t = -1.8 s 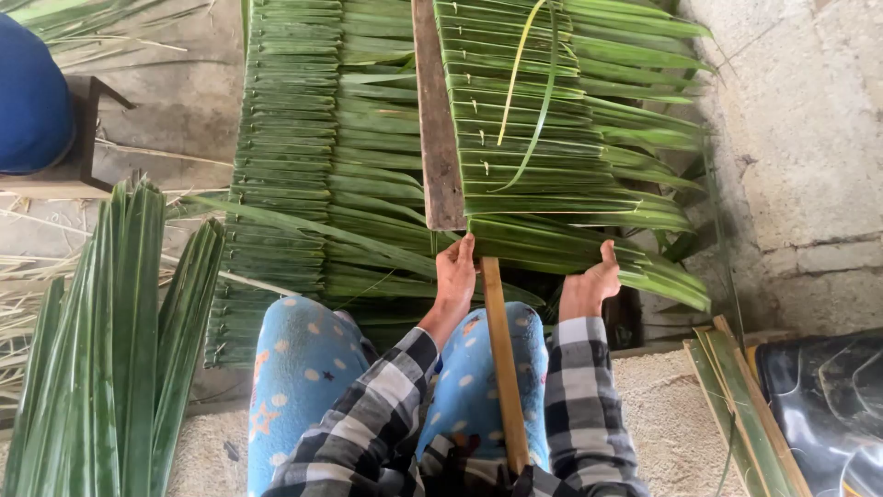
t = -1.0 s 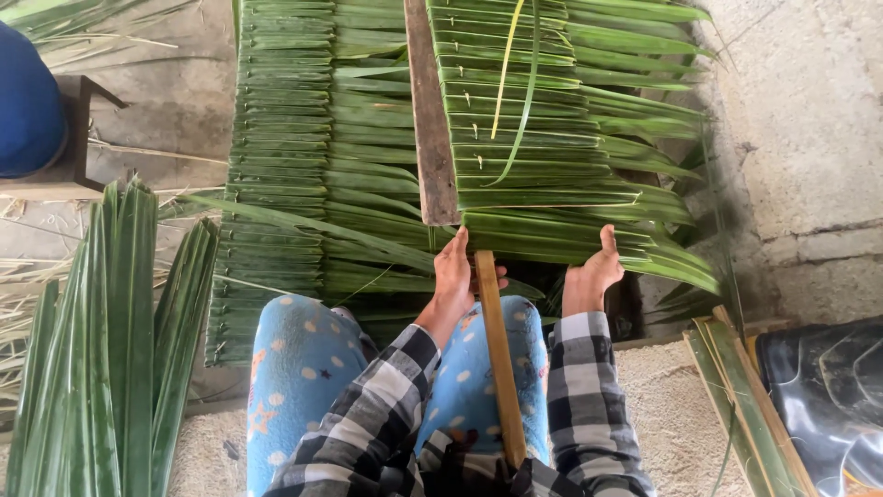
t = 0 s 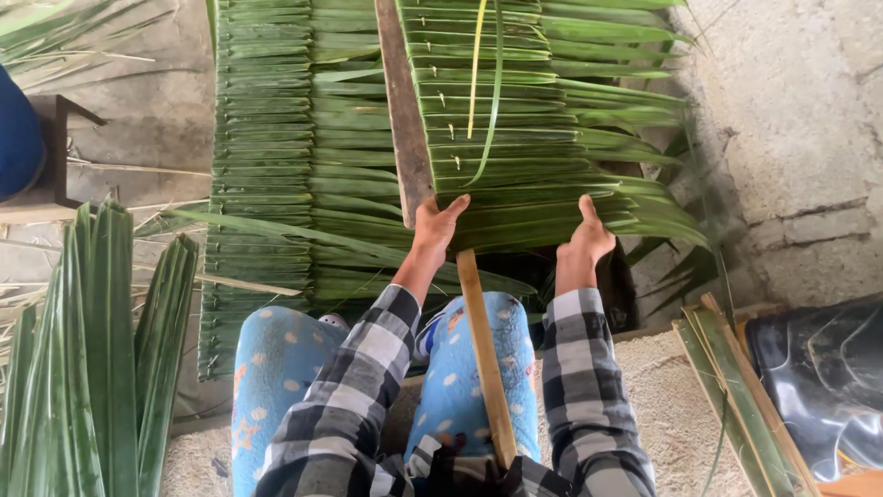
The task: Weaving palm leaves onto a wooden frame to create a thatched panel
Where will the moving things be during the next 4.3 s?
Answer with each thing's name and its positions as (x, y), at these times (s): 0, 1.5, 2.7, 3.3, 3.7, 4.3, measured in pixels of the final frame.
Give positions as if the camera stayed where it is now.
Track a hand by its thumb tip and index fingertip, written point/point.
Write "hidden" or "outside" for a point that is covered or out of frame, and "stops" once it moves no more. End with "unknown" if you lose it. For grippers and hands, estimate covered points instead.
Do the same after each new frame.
palm thatch panel on bamboo slat: (497, 90) (493, 88) (490, 75) stops
long green palm leaf: (552, 221) (553, 220) (570, 228) stops
left hand: (459, 197)/(453, 198) (466, 199)/(455, 218) (429, 157)/(410, 155) (408, 166)/(403, 171) (438, 193)/(425, 156) (443, 234)/(430, 183)
right hand: (582, 197)/(593, 207) (479, 206)/(484, 217) (492, 213)/(505, 236) (491, 209)/(503, 232) (486, 189)/(508, 229) (487, 206)/(506, 243)

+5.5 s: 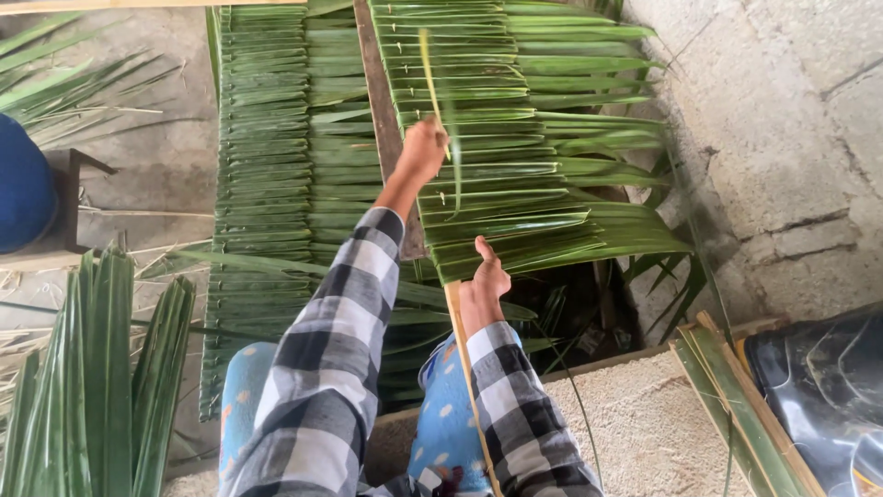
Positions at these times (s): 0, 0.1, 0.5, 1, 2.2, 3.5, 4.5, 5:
thin yellow-green binding strip: (429, 37) (421, 29) (414, 95) (388, 110) (468, 73) (472, 148) stops
left hand: (450, 139)/(446, 141) (436, 142)/(435, 145) (447, 218)/(447, 214) (445, 220)/(448, 216) (457, 227)/(454, 227) (438, 269)/(440, 262) (468, 273)/(461, 277) (461, 267)/(461, 273)

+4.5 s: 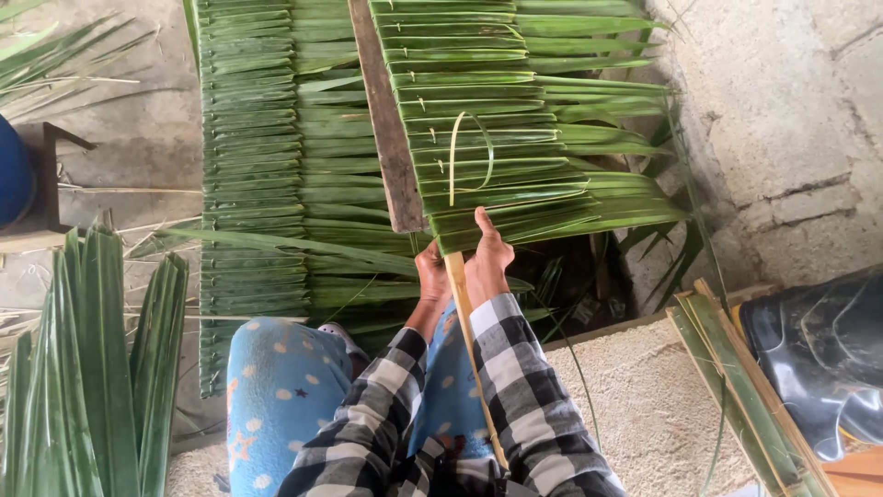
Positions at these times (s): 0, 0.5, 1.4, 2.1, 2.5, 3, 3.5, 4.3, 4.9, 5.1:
palm thatch panel on bamboo slat: (466, 88) (463, 85) (465, 75) (462, 66) (465, 78) (465, 81) (466, 78) (466, 71) stops
thin yellow-green binding strip: (469, 115) (472, 113) (476, 107) (493, 92) (502, 83) (474, 96) (475, 97) (473, 188) (484, 197) (482, 202)
left hand: (465, 249)/(459, 254) (459, 243)/(458, 249) (467, 223)/(462, 227) outside (462, 134)/(459, 143) (461, 163)/(457, 153) (465, 151)/(464, 156) (478, 266)/(496, 277) (495, 289)/(510, 305) (492, 291)/(508, 304)
right hand: (470, 199)/(488, 228) (472, 200)/(491, 227) (469, 204)/(481, 228) (477, 210)/(480, 219) (478, 209)/(489, 227) (478, 212)/(484, 227) (471, 203)/(482, 217) (460, 226)/(473, 219) (464, 209)/(485, 222) (471, 201)/(488, 222)

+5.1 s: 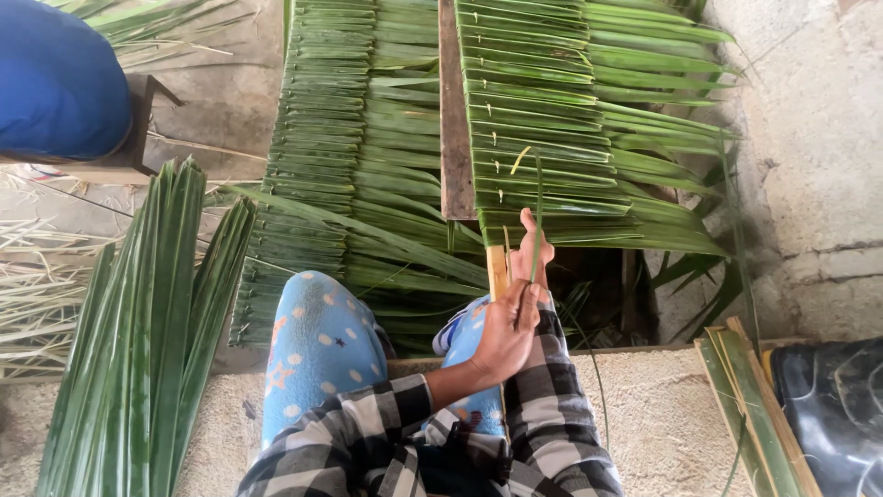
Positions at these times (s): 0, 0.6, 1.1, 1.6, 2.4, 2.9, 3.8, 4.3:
thin yellow-green binding strip: (538, 204) (567, 109) stops
long green palm leaf: hidden hidden hidden hidden hidden hidden (119, 369) (153, 387)
left hand: (533, 288)/(546, 304) (414, 319)/(416, 316) (413, 315)/(422, 318) (415, 323)/(420, 322) (311, 342)/(313, 330) (135, 360)/(121, 364) (146, 368)/(93, 364) (131, 378)/(102, 357)
right hand: (522, 205)/(532, 230) (542, 217)/(531, 229) (592, 280)/(608, 287) (614, 343)/(650, 330) (554, 277)/(549, 281) (540, 283)/(541, 287) (540, 284)/(541, 286) (582, 285)/(586, 288)

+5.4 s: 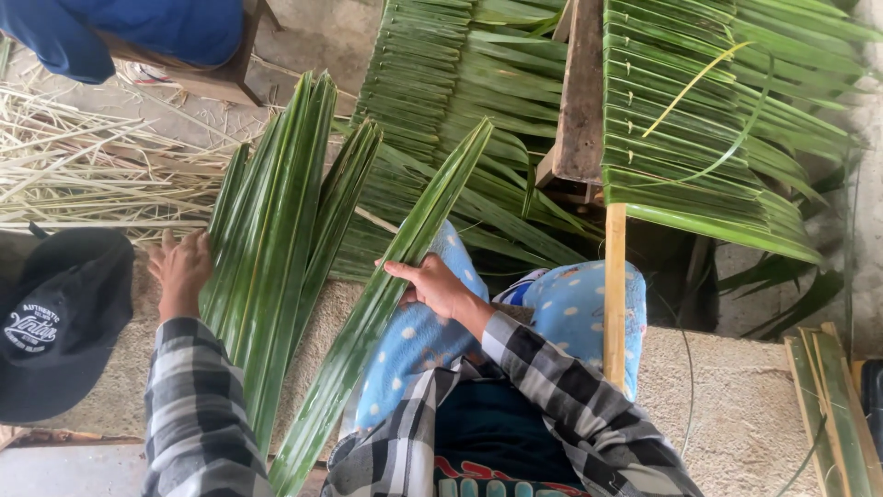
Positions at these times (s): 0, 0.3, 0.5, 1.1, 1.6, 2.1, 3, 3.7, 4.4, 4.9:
long green palm leaf: (384, 293) (383, 292) (383, 293) (405, 283) (407, 285) (405, 282) (665, 214) (622, 219) (484, 221) (486, 226)
long green palm leaf: (218, 255) (196, 270) (181, 257) (369, 256) (403, 270) (400, 269) (651, 186) (625, 186) (487, 205) (489, 212)
left hand: (204, 236)/(202, 229) (195, 214)/(190, 220) (177, 188)/(174, 189) (400, 211)/(402, 193) (429, 208)/(430, 192) (433, 207)/(433, 192) (477, 383)/(451, 280) (459, 268)/(464, 155) (375, 245)/(378, 159) (601, 263)/(616, 223)
right hand: (385, 267)/(383, 285) (384, 266)/(401, 287) (384, 267)/(415, 286) (410, 253)/(406, 233) (407, 266)/(412, 255) (404, 260)/(408, 256) (813, 111)/(869, 93) outside (659, 234)/(654, 247) (632, 227)/(631, 240)

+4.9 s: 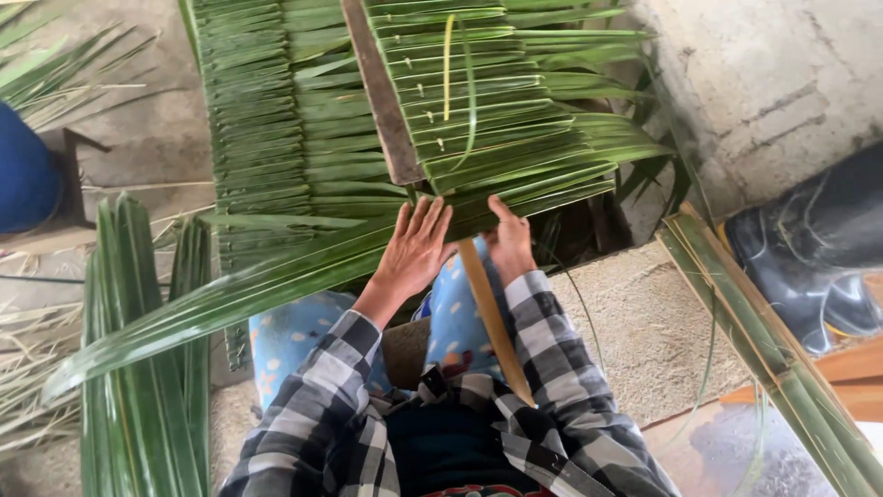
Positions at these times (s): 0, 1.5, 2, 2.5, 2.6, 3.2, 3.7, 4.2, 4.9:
long green palm leaf: (352, 260) (339, 262) (336, 273) (452, 223) (452, 223) (494, 212) (513, 207) (526, 215) (527, 210)
long green palm leaf: (348, 246) (335, 250) (332, 261) (451, 211) (451, 211) (492, 200) (510, 194) (525, 203) (525, 197)
left hand: (458, 247)/(450, 207) (453, 234)/(438, 221) (437, 221)/(426, 234) (466, 205)/(449, 223) (466, 204)/(451, 222) (467, 202)/(459, 208) (466, 202)/(459, 203) (458, 199)/(456, 205) (445, 185)/(455, 201)
right hand: (488, 195)/(499, 205) (487, 196)/(491, 209) (484, 202)/(486, 216) (480, 202)/(482, 214) (480, 201)/(481, 213) (520, 191)/(497, 233) (551, 173)/(535, 196) (541, 188)/(554, 210) (542, 188)/(554, 207)

